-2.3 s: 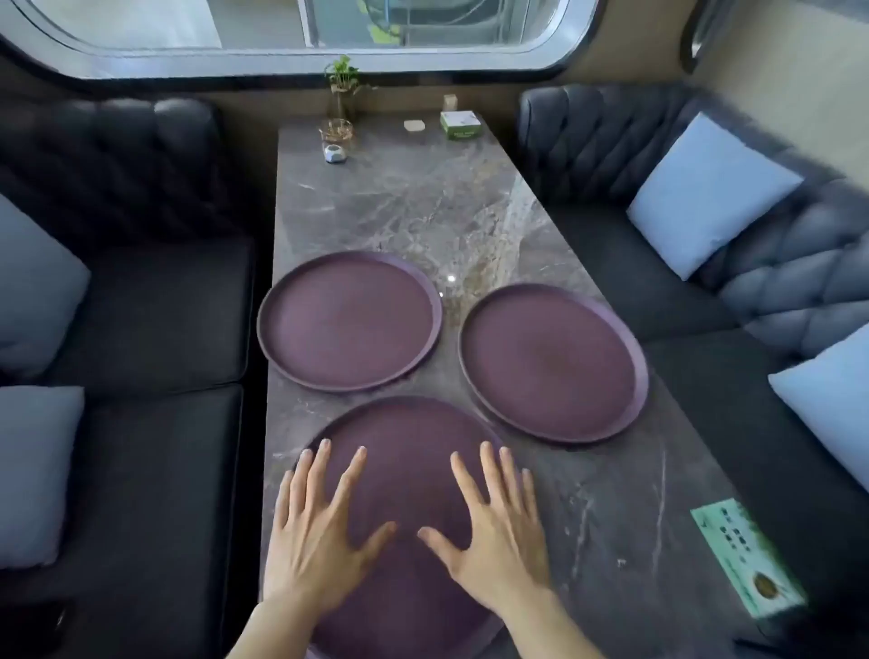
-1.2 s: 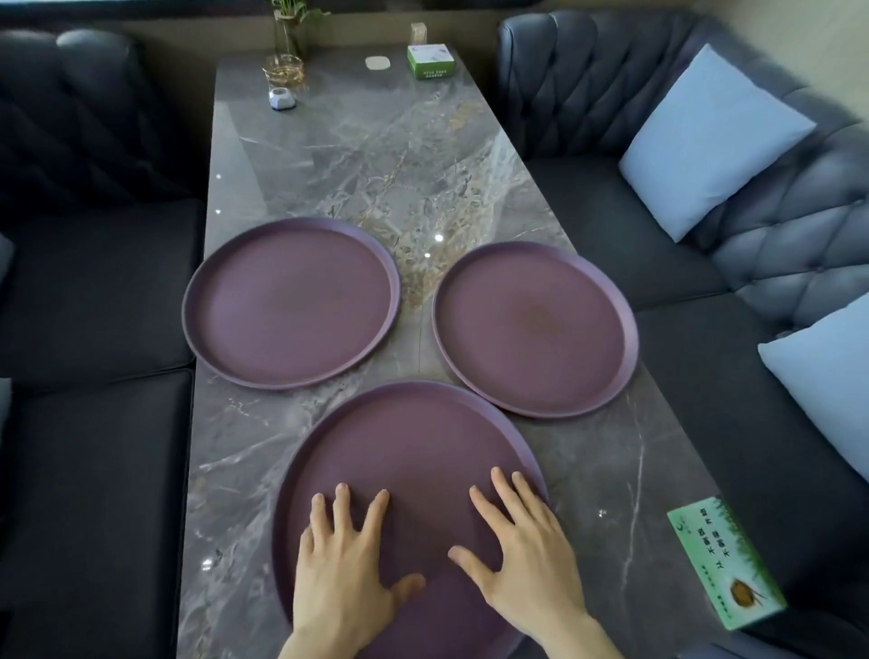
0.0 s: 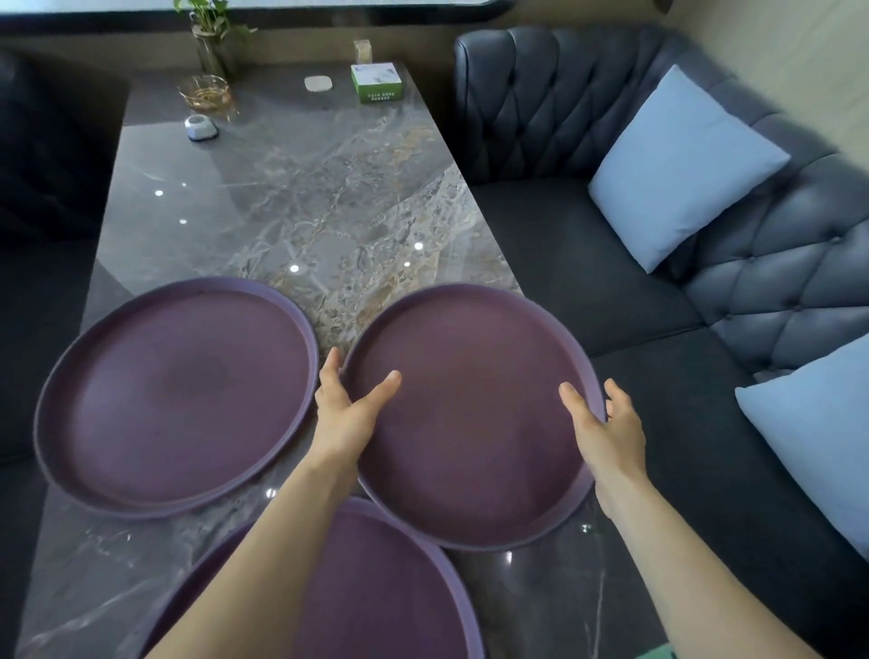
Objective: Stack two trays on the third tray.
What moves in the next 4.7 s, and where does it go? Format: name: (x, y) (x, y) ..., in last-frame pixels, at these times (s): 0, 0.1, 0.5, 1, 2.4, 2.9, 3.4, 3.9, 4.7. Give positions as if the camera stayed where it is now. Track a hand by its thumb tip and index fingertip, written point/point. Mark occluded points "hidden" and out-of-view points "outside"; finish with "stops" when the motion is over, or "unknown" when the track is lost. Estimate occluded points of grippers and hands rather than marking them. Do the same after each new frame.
round purple tray: (471, 414) (465, 419) (382, 558) (369, 614) (400, 577) stops
round purple tray: (178, 395) (178, 395) (178, 395) (178, 395) (178, 395) (178, 395) (185, 396) (176, 406) outside
left hand: (395, 370)/(332, 346) (369, 382)/(307, 356) (165, 581)/(156, 561) outside outside (30, 506)/(1, 508) (76, 401)/(17, 416) (11, 405)/outside outside/(17, 652)
right hand: (568, 383)/(611, 375) (570, 391)/(611, 384) (479, 570)/(514, 549) outside/(477, 656) outside/(432, 650) (320, 465)/(355, 439) (248, 338)/(316, 316) (273, 321)/(338, 323) outside/(438, 630)

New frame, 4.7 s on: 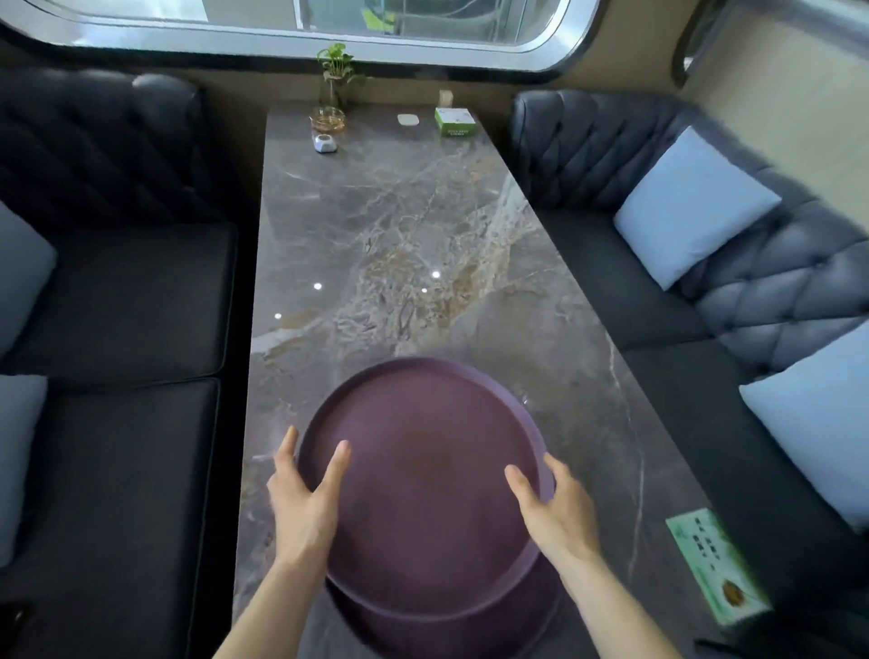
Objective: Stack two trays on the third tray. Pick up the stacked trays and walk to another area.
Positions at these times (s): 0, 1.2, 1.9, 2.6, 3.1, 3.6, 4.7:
round purple tray: (425, 488) (440, 531) (441, 530) (438, 521) (425, 406) (337, 198) (679, 269)
left hand: (348, 444)/(297, 424) (394, 540)/(332, 488) (419, 572)/(349, 492) (346, 492)/(315, 487) (272, 369)/(249, 344) outside (467, 161)/(339, 23)
right hand: (508, 467)/(544, 454) (527, 545)/(564, 511) (477, 587)/(540, 512) (535, 506)/(570, 503) (569, 359)/(589, 343) (676, 87)/(636, 113) outside

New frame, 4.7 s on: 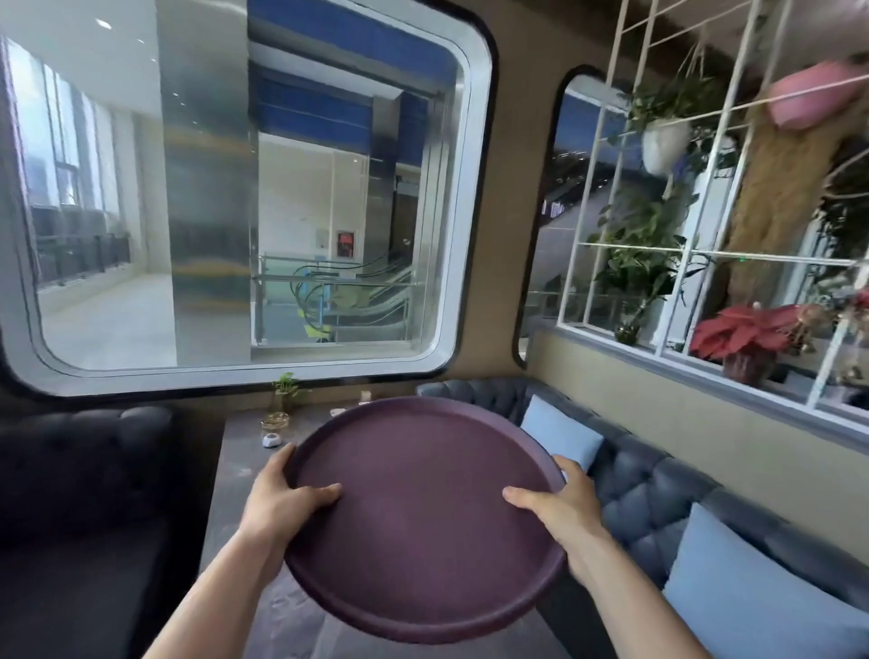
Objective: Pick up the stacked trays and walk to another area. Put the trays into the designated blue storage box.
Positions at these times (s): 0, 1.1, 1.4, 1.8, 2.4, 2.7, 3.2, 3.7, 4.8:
round purple tray: (425, 516) outside hidden hidden hidden hidden hidden hidden hidden
left hand: (344, 492)/(302, 446) outside outside unknown

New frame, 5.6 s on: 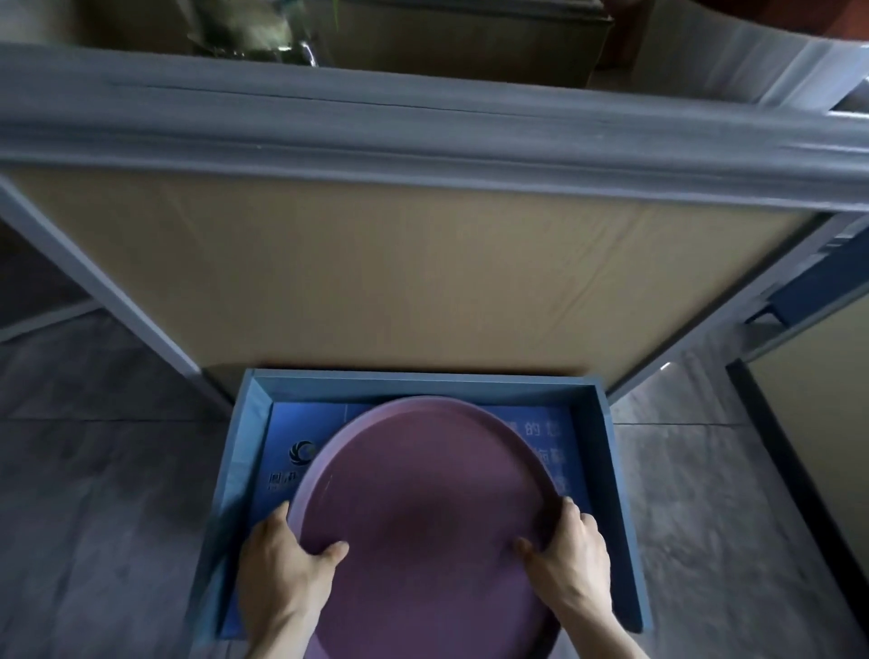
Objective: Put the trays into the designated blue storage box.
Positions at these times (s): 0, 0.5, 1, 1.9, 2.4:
round purple tray: (426, 537) (427, 545) (428, 544) (426, 556) (426, 556)
left hand: (351, 555)/(285, 516) (353, 550)/(285, 507) (354, 550)/(287, 510) (426, 625)/(384, 500) (426, 629)/(385, 501)
right hand: (515, 542)/(562, 510) (531, 537)/(558, 517) (519, 541)/(565, 500) (474, 612)/(503, 490) (474, 641)/(490, 504)

